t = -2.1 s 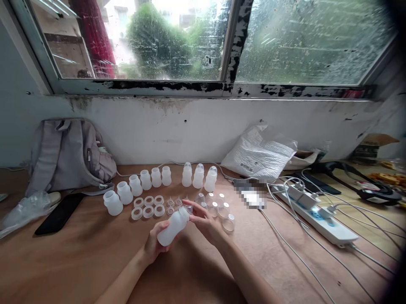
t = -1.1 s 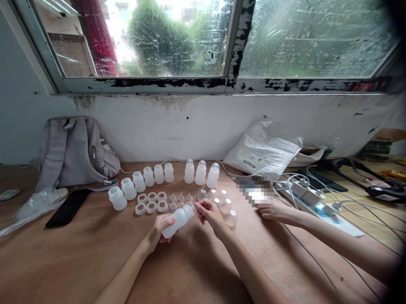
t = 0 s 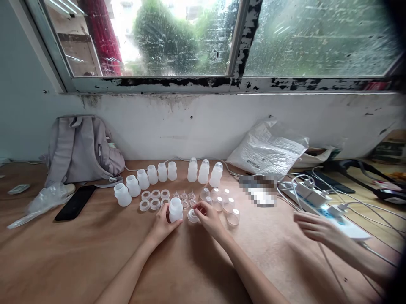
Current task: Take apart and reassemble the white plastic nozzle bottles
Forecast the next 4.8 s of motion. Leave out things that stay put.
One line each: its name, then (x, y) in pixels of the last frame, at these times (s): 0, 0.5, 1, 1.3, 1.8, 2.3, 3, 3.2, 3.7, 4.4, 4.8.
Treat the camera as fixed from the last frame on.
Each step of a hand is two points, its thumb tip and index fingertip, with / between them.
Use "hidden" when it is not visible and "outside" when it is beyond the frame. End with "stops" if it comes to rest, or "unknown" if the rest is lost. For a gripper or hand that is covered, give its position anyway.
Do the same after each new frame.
white plastic bottle body: (176, 210) (176, 211) (178, 182) (181, 168) stops
white screw ring: (193, 217) (192, 217) (191, 218) (191, 218) (191, 218) (191, 219) (187, 221) (187, 221) (188, 221) (162, 218) (142, 216)
clear silicone nozzle: (193, 213) (194, 215) (192, 216) (192, 215) (191, 215) (191, 216) (188, 219) (188, 219) (189, 219) (193, 216) (178, 212)
left hand: (181, 220)/(175, 209) (177, 209)/(171, 193) (182, 177)/(181, 170) (187, 160)/(186, 157) (185, 164)/(184, 161) (180, 205)/(184, 199) (190, 227)/(191, 215) (189, 228)/(190, 215) (189, 228)/(189, 216) (163, 223)/(164, 213) (143, 221)/(141, 210)
right hand: (195, 209)/(193, 210) (193, 215)/(192, 215) (193, 213)/(193, 214) (193, 213)/(192, 214) (193, 214)/(193, 215) (191, 217)/(192, 214) (192, 219)/(191, 221) (191, 220)/(192, 223) (189, 221)/(194, 219) (193, 218)/(189, 213) (182, 213)/(179, 209)

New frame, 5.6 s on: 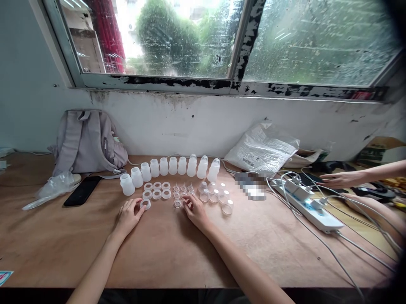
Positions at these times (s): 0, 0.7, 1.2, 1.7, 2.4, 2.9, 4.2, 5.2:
white plastic bottle body: (127, 185) (126, 182) (129, 178) (129, 177) (131, 175) stops
left hand: (144, 207)/(143, 202) (138, 186)/(125, 178) (140, 182)/(129, 177) (139, 177)/(121, 168) (169, 167)/(165, 153) (167, 168)/(165, 160) (170, 168)/(170, 158) (153, 167)/(156, 156)
right hand: (185, 203)/(182, 199) (190, 203)/(186, 200) (190, 202)/(186, 200) (190, 202)/(186, 200) (192, 157)/(194, 149) (194, 159)/(194, 156) (198, 159)/(197, 156) (198, 159)/(197, 156)

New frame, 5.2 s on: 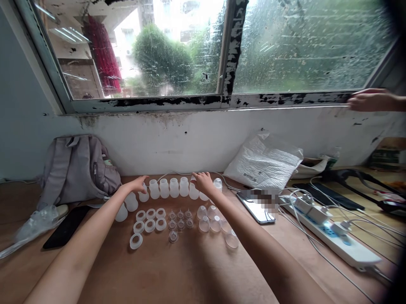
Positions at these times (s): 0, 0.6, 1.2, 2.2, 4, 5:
white plastic bottle body: (194, 192) (178, 206) (188, 255) (174, 289) (183, 255) (185, 271)
clear plastic cap: (193, 179) (198, 198) (206, 243) (232, 219) (219, 240) (219, 240)
white screw ring: (193, 182) (192, 200) (200, 246) (192, 264) (185, 241) (196, 250)
clear silicone nozzle: hidden hidden hidden (197, 257) (186, 235) (200, 245)
white plastic bottle body: (121, 213) (121, 213) (121, 213) (121, 213) (120, 204) (121, 207)
left hand: (146, 192)/(149, 178) (175, 221)/(170, 201) (192, 266)/(191, 244) (183, 284)/(193, 280) (131, 205)/(112, 199) (195, 285)/(197, 270)
right hand: (193, 180)/(192, 176) (192, 200)/(192, 192) (195, 237)/(198, 243) (223, 214)/(225, 210) (187, 277)/(187, 244) (186, 243)/(197, 253)

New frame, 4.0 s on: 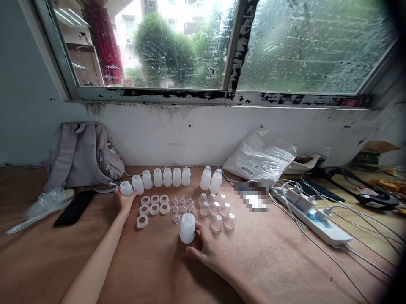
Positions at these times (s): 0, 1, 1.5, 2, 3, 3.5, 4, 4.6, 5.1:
white plastic bottle body: (187, 231) (189, 245) (175, 244) (180, 246) (177, 231) (175, 219) (193, 179) stops
white screw ring: (188, 221) (199, 228) (185, 219) (192, 225) (196, 216) (187, 232) stops
clear silicone nozzle: (188, 217) (202, 224) (187, 213) (195, 217) (200, 211) (187, 230) stops
left hand: (137, 191)/(118, 184) (199, 254)/(200, 242) (178, 234)/(191, 232) (187, 239)/(196, 238) (177, 220)/(186, 228) (180, 222)/(174, 209) (167, 211)/(166, 205) (179, 228)/(181, 225) (185, 239)/(184, 228)
right hand: (191, 249)/(191, 223) (191, 221)/(201, 229) (197, 210)/(197, 208) (197, 209)/(200, 215) (202, 207)/(201, 209) (189, 217)/(188, 210) (199, 175)/(198, 176) (196, 173)/(196, 175) (187, 189)/(187, 190)

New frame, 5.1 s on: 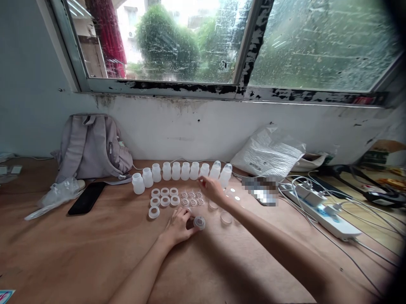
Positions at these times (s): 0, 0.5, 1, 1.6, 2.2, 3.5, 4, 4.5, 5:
white screw ring: (199, 224) (196, 224) (200, 222) (171, 209) (164, 211) stops
clear silicone nozzle: (200, 221) (197, 222) (201, 221) (198, 215) (198, 212) (195, 209) stops
white plastic bottle body: (214, 173) (214, 173) (214, 173) (214, 173) (214, 173) (214, 173) (215, 176) (205, 190) (206, 218)
clear plastic cap: (217, 165) (217, 165) (217, 165) (217, 165) (217, 165) (217, 165) (218, 165) (226, 179) (227, 203)
white screw ring with clear nozzle: (216, 168) (216, 168) (216, 168) (216, 168) (216, 168) (216, 168) (217, 168) (220, 182) (221, 208)
left hand: (199, 228)/(197, 219) (202, 233)/(201, 220) (201, 231)/(200, 220) (173, 215)/(172, 205) (165, 215)/(162, 206) (187, 204)/(190, 200) (186, 205)/(190, 200) (197, 214)/(192, 197) (208, 227)/(206, 208)
right hand: (199, 182)/(198, 183) (197, 221)/(201, 224) (197, 221)/(207, 222) (200, 218)/(200, 213) (200, 210)/(199, 209) (208, 207)/(202, 203) (218, 166)/(217, 161) (222, 178)/(222, 175) (224, 194)/(227, 204)

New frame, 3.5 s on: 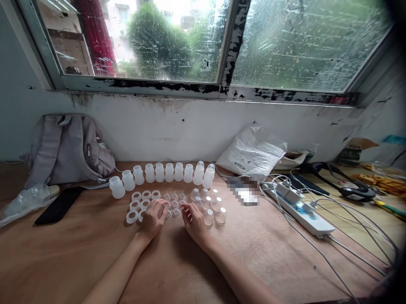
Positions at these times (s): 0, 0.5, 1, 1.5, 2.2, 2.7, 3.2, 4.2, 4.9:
white plastic bottle body: (198, 177) (198, 177) (182, 194) (183, 223) (186, 223) (174, 218) (169, 212) (179, 223) (175, 217)
clear plastic cap: (200, 165) (201, 166) (202, 181) (204, 206) (205, 204) (205, 199) (200, 215) hidden (198, 217)
white screw ring with clear nozzle: (200, 170) (200, 170) (197, 185) (199, 211) (200, 210) (190, 206) (182, 198) (192, 205) (191, 204)
left hand: (165, 209)/(169, 204) (163, 210)/(168, 205) (173, 220)/(168, 202) (183, 232)/(182, 213) (183, 230)/(184, 213) (175, 223)/(171, 208) (171, 216)/(164, 203) (172, 214)/(184, 227) (171, 215)/(172, 220)
right hand: (186, 211)/(181, 207) (200, 167)/(199, 162) (197, 181)/(199, 177) (200, 197)/(204, 207) (203, 195)/(205, 206) (207, 190)/(206, 192) (200, 216)/(197, 208) (192, 207)/(192, 197) (199, 196)/(198, 198)

